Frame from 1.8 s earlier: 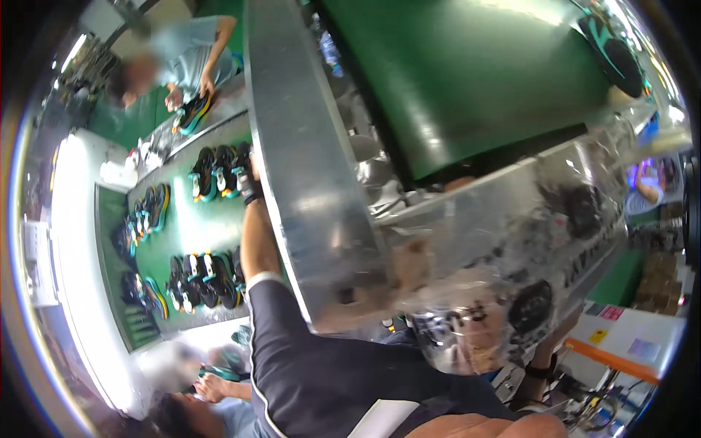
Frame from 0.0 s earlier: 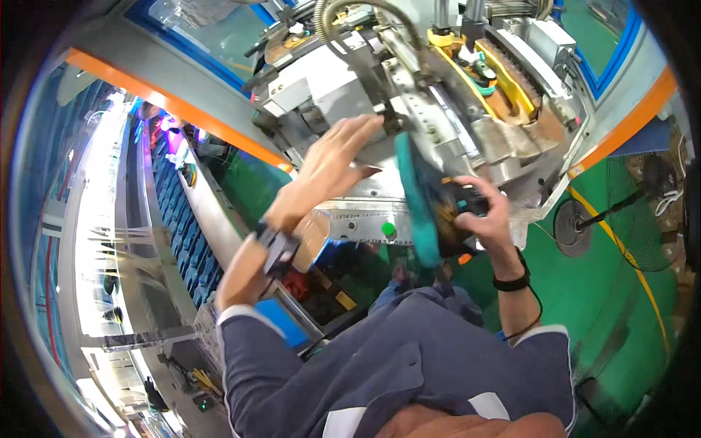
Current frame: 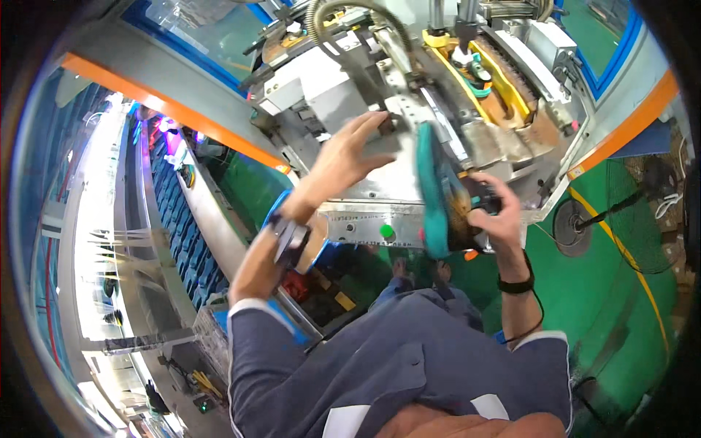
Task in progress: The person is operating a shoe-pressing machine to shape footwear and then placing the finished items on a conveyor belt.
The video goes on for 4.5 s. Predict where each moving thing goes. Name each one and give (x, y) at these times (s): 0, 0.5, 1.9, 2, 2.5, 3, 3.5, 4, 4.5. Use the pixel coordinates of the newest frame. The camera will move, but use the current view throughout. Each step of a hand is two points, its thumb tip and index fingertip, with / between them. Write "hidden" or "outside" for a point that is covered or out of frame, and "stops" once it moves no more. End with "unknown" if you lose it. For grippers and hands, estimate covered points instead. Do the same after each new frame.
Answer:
black sneaker with teal sole: (474, 74) (431, 72) (342, 316) (340, 325) (329, 418) stops
black sneaker with teal sole: (451, 195) (495, 86) (387, 113) (387, 113) (387, 113) hidden hidden hidden hidden
black sneaker with yellow-teal sole: hidden hidden hidden hidden hidden (191, 412) outside (204, 392) (256, 350)
left hand: (389, 155)/(390, 117) (447, 92)/(425, 82) (356, 322)/(353, 319) (355, 330)/(351, 326) (334, 419)/(338, 420) (328, 437)/(332, 436) outside (173, 427)/(168, 420) (229, 379)/(219, 377)
right hand: (471, 213)/(473, 177) (548, 149)/(561, 135) (377, 217)/(373, 215) (377, 215)/(373, 214) (374, 203)/(374, 196) (300, 246)/(295, 239) (233, 362)/(229, 361) (205, 374)/(176, 341) (233, 369)/(204, 354)

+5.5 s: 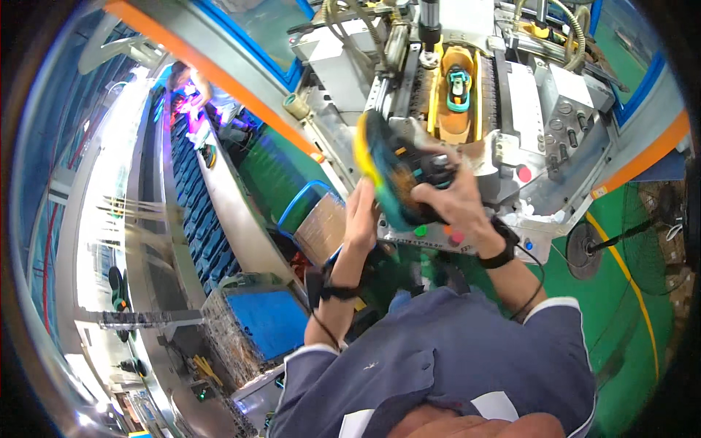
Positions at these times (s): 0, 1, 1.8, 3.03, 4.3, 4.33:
black sneaker with yellow-teal sole: (458, 88) (396, 116) (346, 290) outside hidden hidden
black sneaker with yellow-teal sole: (403, 173) (466, 82) (457, 88) hidden hidden hidden
black sneaker with teal sole: hidden hidden hidden (136, 353) (174, 427) (174, 428)
left hand: (365, 180)/(381, 171) (394, 157)/(393, 151) (365, 298)/(366, 295) (297, 426)/(303, 430) (188, 437)/(178, 434) (188, 435)/(178, 434)
right hand: (417, 191)/(423, 152) (465, 71)/(478, 69) (410, 217)/(407, 214) (244, 297)/(238, 289) (241, 342)/(233, 339) (241, 342)/(233, 339)

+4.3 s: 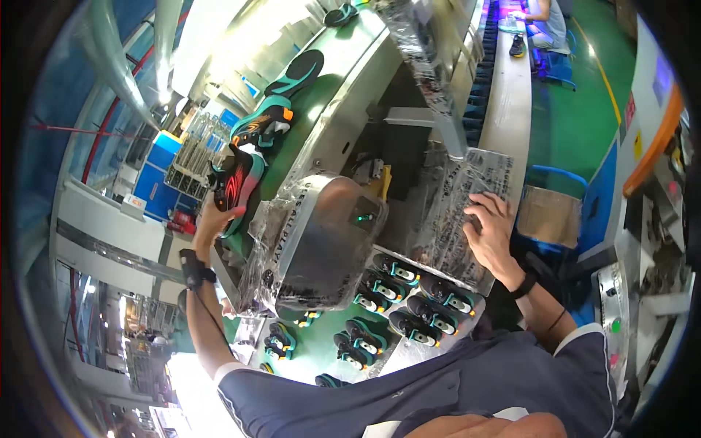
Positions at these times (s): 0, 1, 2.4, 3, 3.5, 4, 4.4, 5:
black sneaker with teal sole: (237, 186) (664, 317) hidden hidden hidden hidden hidden hidden
black sneaker with teal sole: hidden hidden (674, 268) (566, 348) (385, 347) (359, 333) (361, 333) (373, 322)

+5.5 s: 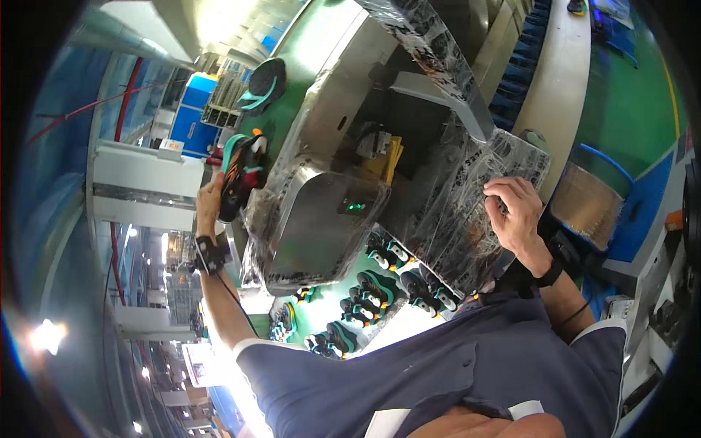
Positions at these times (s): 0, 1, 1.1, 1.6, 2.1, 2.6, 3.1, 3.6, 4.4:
black sneaker with yellow-teal sole: (241, 173) (473, 229) (473, 231) (457, 219) (534, 269) hidden hidden hidden hidden
left hand: (221, 176)/(219, 186) (432, 193)/(426, 176) (436, 198)/(433, 180) (429, 201)/(413, 176) (527, 271)/(530, 242) unknown
right hand: (491, 198)/(492, 192) (481, 268)/(501, 225) (480, 268)/(497, 215) (463, 236)/(468, 202) (541, 303)/(582, 272) unknown

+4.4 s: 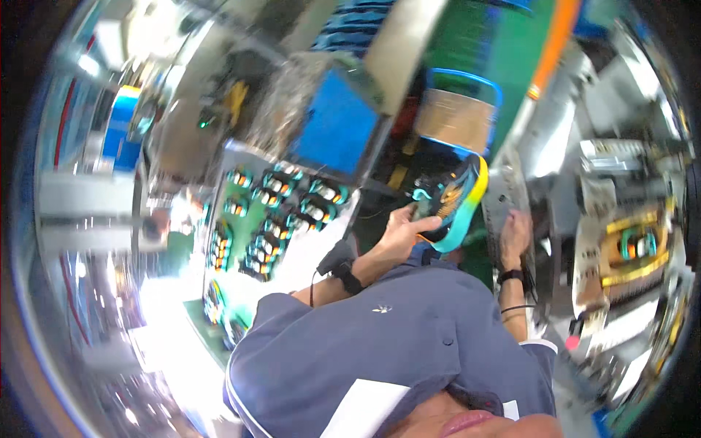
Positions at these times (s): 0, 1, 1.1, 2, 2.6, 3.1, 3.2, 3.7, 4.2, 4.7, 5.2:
black sneaker with yellow-teal sole: (451, 201) (252, 197) (253, 194) hidden hidden hidden hidden (204, 197) hidden hidden hidden
black sneaker with yellow-teal sole: (149, 114) (149, 114) (149, 114) (149, 114) (156, 111) (146, 119) (143, 108) (269, 95) (245, 108) (232, 97) (453, 204)
left hand: (437, 220)/(439, 208) (247, 201)/(248, 209) (249, 196)/(249, 205) (147, 121)/(149, 118) (168, 85)/(165, 95) (136, 126)/(127, 129) (126, 116)/(124, 117) (264, 94)/(254, 88) (267, 109)/(254, 100) (251, 111)/(247, 103) (439, 168)/(454, 164)
right hand: (513, 219)/(515, 212) (322, 95)/(319, 84) (324, 94)/(322, 83) (297, 112)/(294, 107) (292, 117)/(289, 111) (288, 119)/(285, 109) (286, 120)/(283, 101) (310, 96)/(313, 66) (272, 102)/(273, 76) (263, 109)/(264, 86) (451, 213)/(497, 191)

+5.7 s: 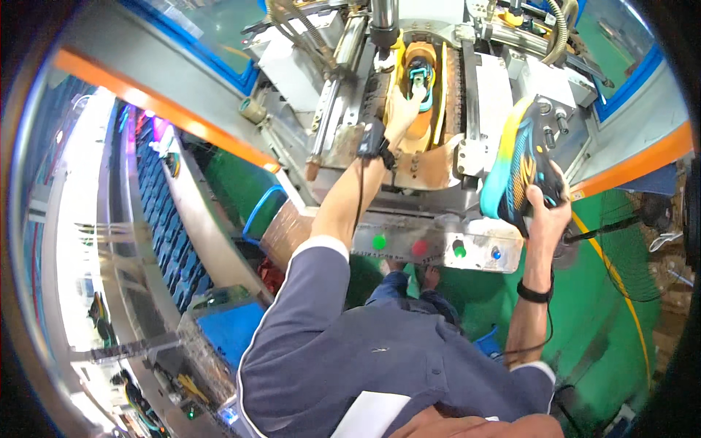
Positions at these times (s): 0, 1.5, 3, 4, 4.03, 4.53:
black sneaker with yellow-teal sole: (526, 166) (399, 92) hidden hidden hidden hidden
black sneaker with yellow-teal sole: (418, 79) (309, 294) (272, 425) hidden hidden hidden
black sneaker with yellow-teal sole: hidden hidden (122, 337) (162, 425) (161, 424) (137, 400)
left hand: (427, 96)/(405, 91) (311, 316)/(308, 306) (268, 437)/outside (158, 417)/(137, 417) (158, 416)/(137, 415) (131, 386)/(105, 393)
right hand: (531, 186)/(549, 165) (367, 154)/(364, 143) (200, 285)/(192, 271) (200, 345)/(190, 342) (200, 345)/(191, 342) (200, 349)/(183, 339)

